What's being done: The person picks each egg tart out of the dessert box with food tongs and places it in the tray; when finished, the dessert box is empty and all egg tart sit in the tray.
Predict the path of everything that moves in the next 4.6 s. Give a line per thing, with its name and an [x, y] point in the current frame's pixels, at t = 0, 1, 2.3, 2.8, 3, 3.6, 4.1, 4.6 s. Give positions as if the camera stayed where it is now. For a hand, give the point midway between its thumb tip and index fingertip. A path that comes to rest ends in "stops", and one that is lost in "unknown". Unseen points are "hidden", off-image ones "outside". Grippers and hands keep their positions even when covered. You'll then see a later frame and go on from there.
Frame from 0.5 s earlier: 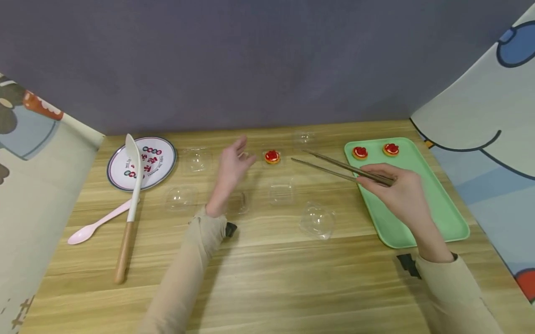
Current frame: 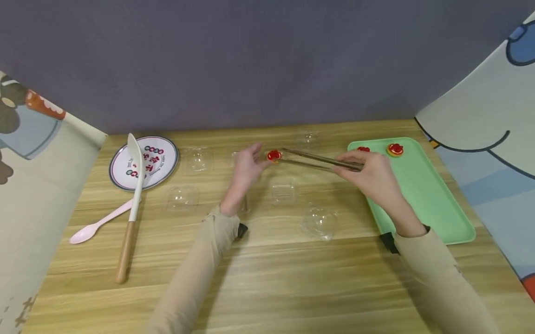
metal food tongs: [321, 162] [309, 162] [341, 167] [388, 179] [405, 184] [440, 192] [445, 195] [447, 194]
red-topped egg tart: [274, 156] [274, 159] [299, 155] [340, 159] [358, 161] [395, 168] [403, 172] [402, 173]
right hand: [336, 165] [325, 164] [362, 170] [413, 185] [432, 190] [469, 200] [477, 204] [483, 203]

